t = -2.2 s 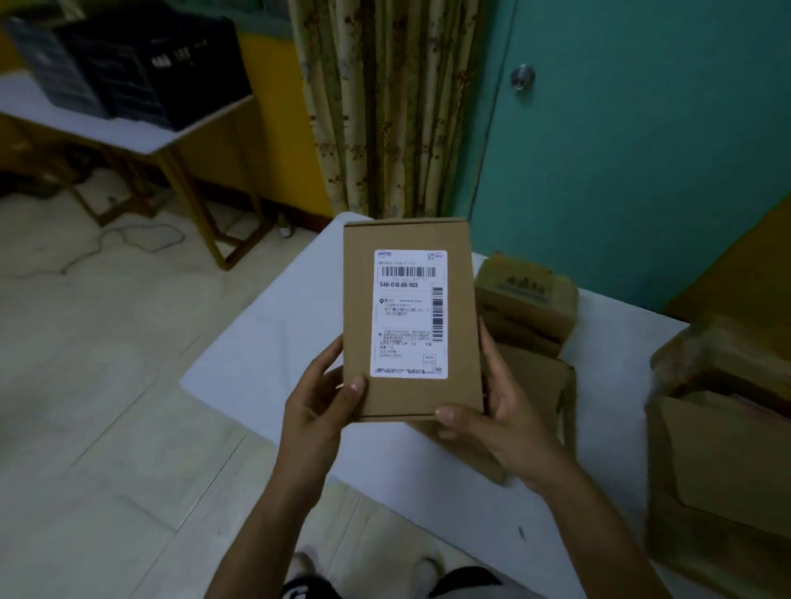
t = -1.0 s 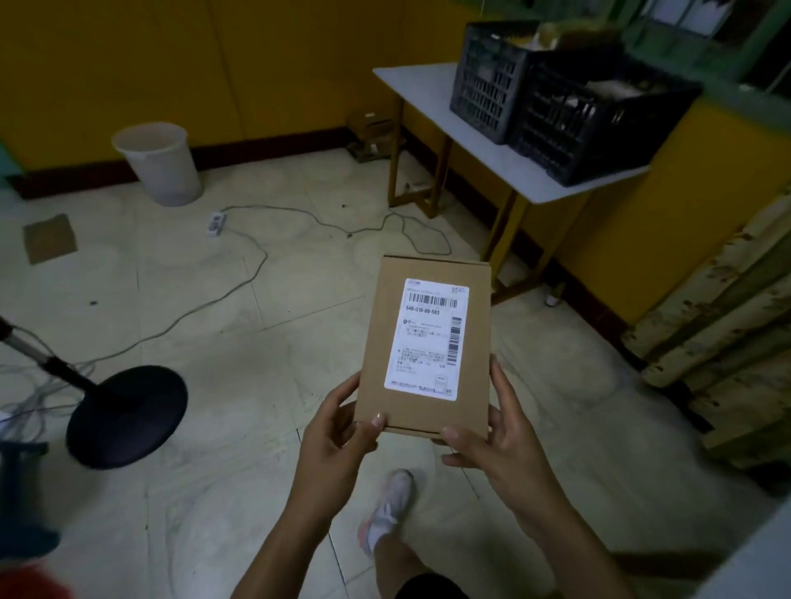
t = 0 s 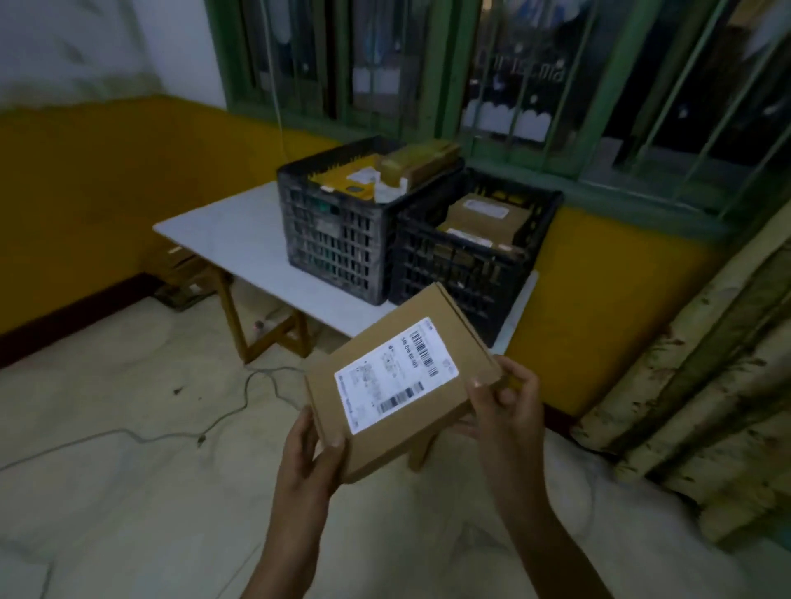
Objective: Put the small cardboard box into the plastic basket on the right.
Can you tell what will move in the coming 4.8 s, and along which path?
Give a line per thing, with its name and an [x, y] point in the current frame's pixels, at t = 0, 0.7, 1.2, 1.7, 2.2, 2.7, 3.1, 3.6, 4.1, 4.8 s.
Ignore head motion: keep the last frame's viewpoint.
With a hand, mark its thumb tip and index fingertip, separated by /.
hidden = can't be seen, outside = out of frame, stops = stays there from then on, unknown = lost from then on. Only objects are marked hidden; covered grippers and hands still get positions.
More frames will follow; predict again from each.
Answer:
flat cardboard box with white label: [402, 380] [516, 130] [547, 145] [531, 192] [535, 193] [529, 180] [529, 188] hidden hidden hidden
left hand: [339, 433]/[315, 397] [479, 179]/[476, 174] [531, 211]/[540, 211] [511, 219]/[518, 221] [506, 234]/[519, 226] [523, 202]/[530, 201] [607, 225]/[619, 228] outside outside unknown
right hand: [469, 378]/[491, 362] [522, 151]/[565, 128] [544, 166]/[562, 148] [538, 214]/[541, 213] [538, 218]/[543, 220] [530, 209]/[540, 205] [599, 247]/[632, 246] outside unknown

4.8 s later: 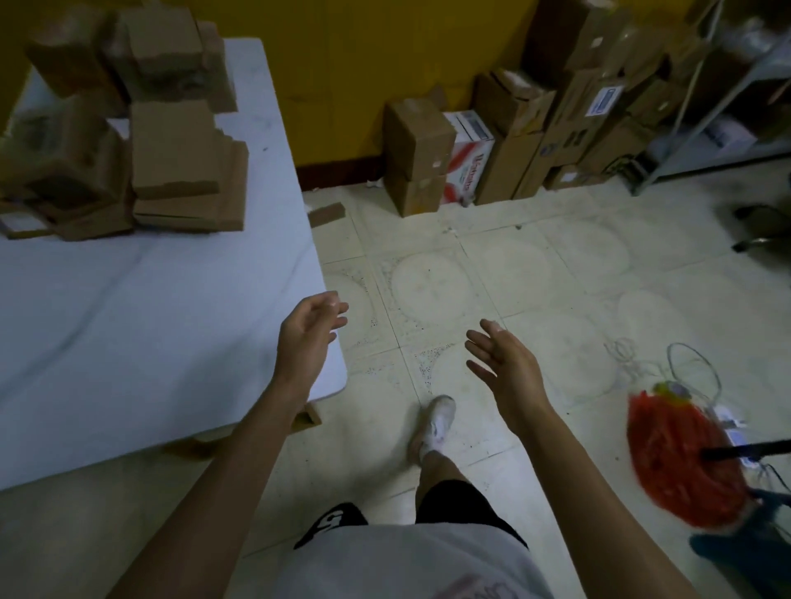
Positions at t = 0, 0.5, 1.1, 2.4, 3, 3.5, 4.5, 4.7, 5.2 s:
flat cardboard box with red-bordered stickers: [174, 147] [174, 147] [174, 147] [122, 76] [157, 47] [136, 90] [111, 50] [112, 40] [133, 69]
left hand: [331, 299]/[339, 294] [352, 183]/[353, 183] [248, 137]/[241, 148] [173, 56]/[155, 64] [184, 50]/[133, 44] [182, 60]/[164, 72] [209, 52]/[202, 63] [210, 50]/[200, 70] [237, 64]/[231, 81]
right hand: [487, 327]/[477, 322] [457, 171]/[449, 176] [331, 108]/[326, 119] [175, 48]/[158, 56] outside [197, 47]/[176, 59] outside outside outside

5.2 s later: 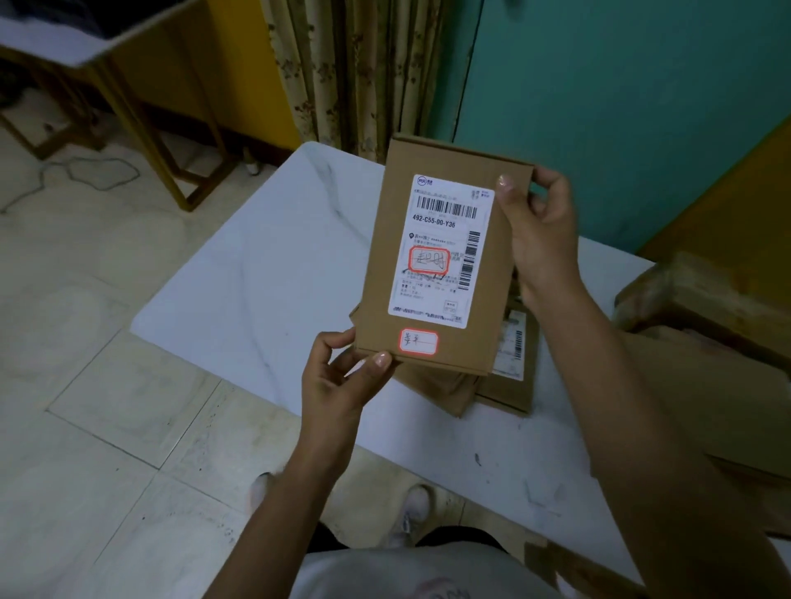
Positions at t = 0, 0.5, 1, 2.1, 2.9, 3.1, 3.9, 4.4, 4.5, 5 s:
flat cardboard box with red-bordered stickers: [442, 254] [36, 248] outside outside outside outside outside outside outside outside
left hand: [387, 357]/[366, 338] [5, 361]/outside outside outside outside outside outside outside outside outside
right hand: [501, 182]/[517, 176] [81, 176]/[111, 135] outside outside outside outside outside outside outside outside

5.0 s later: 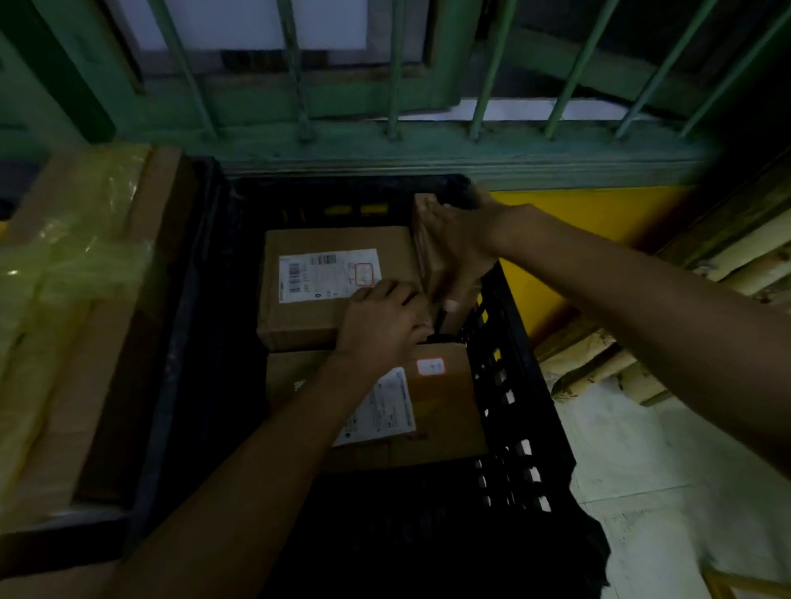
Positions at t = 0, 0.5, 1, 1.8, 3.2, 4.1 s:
flat cardboard box with red-bordered stickers: [431, 257] [432, 256] [439, 239] hidden hidden hidden
left hand: [416, 341]/[405, 316] [433, 321]/[427, 256] [453, 252]/[453, 253] unknown
right hand: [442, 301]/[426, 203] [455, 301]/[428, 215] [472, 296]/[482, 215] unknown

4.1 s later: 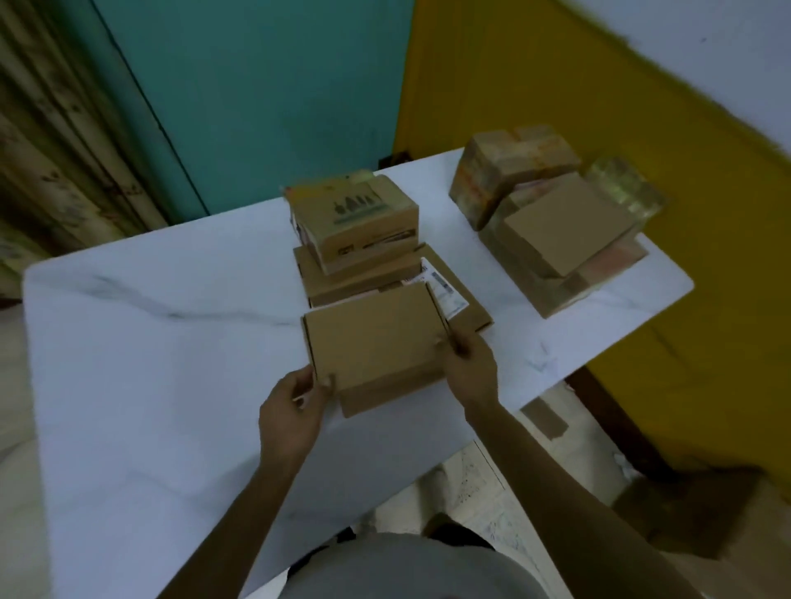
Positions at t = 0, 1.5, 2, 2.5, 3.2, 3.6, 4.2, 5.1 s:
small cardboard box with white label: [376, 338] [412, 219] [388, 232] [417, 218] [355, 289] outside hidden hidden
left hand: [327, 375]/[315, 365] [372, 216]/[420, 196] [383, 264]/[372, 246] [435, 289]/[385, 249] [402, 395]/[334, 360] outside unknown
right hand: [435, 336]/[440, 335] [416, 281]/[409, 269] [437, 260]/[425, 242] [489, 285]/[472, 219] [442, 353]/[416, 285] outside/[163, 583] outside unknown

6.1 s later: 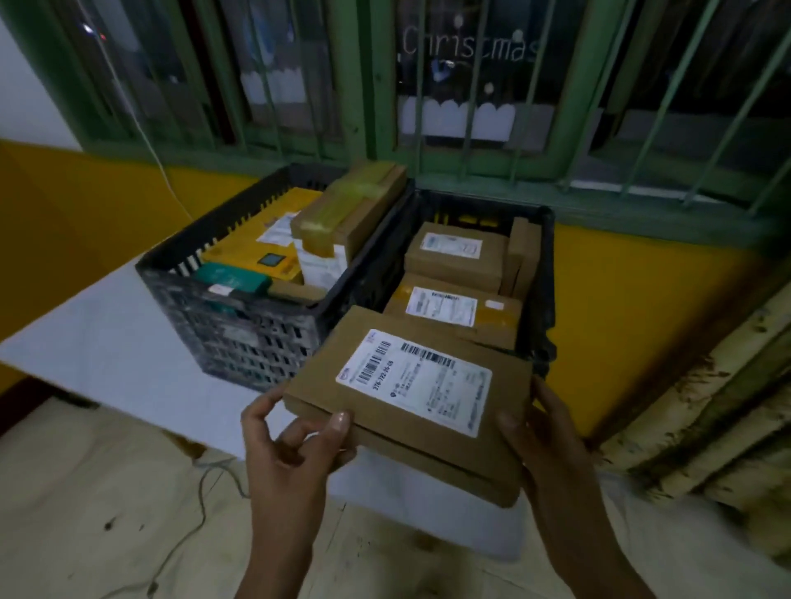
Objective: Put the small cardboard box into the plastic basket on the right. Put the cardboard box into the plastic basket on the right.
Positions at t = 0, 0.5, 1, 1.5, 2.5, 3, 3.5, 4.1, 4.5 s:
small cardboard box with white label: [414, 398] [460, 239] [447, 264] [446, 250] [428, 275] [433, 266] hidden hidden hidden
left hand: [338, 414]/[298, 385] [405, 252]/[394, 237] [405, 263]/[415, 268] [423, 258]/[401, 232] [425, 320]/[418, 299] [548, 325]/[563, 299] unknown
right hand: [505, 414]/[518, 360] [531, 243]/[542, 234] [500, 285]/[508, 274] [492, 271]/[488, 279] [444, 328]/[481, 278] [583, 333]/[583, 322] unknown

